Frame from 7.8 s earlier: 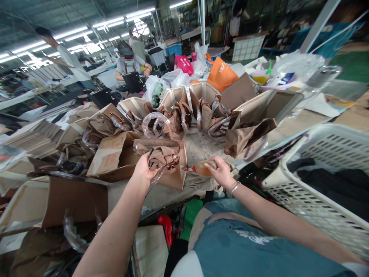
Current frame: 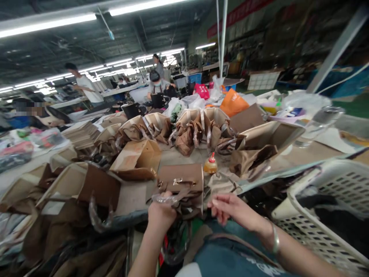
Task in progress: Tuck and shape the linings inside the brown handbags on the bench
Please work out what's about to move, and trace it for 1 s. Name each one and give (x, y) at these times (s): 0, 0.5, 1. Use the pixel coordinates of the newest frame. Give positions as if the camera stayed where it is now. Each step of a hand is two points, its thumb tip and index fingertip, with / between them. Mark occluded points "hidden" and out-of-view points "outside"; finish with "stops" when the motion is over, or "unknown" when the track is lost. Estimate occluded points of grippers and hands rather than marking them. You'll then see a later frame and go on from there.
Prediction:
brown handbag with gold clasp: (180, 187) (183, 190) (182, 195)
left hand: (169, 208)/(173, 203) (186, 218)/(186, 206) (177, 229)/(184, 230)
right hand: (210, 203)/(207, 207) (181, 205)/(180, 210) (187, 206)/(181, 212)

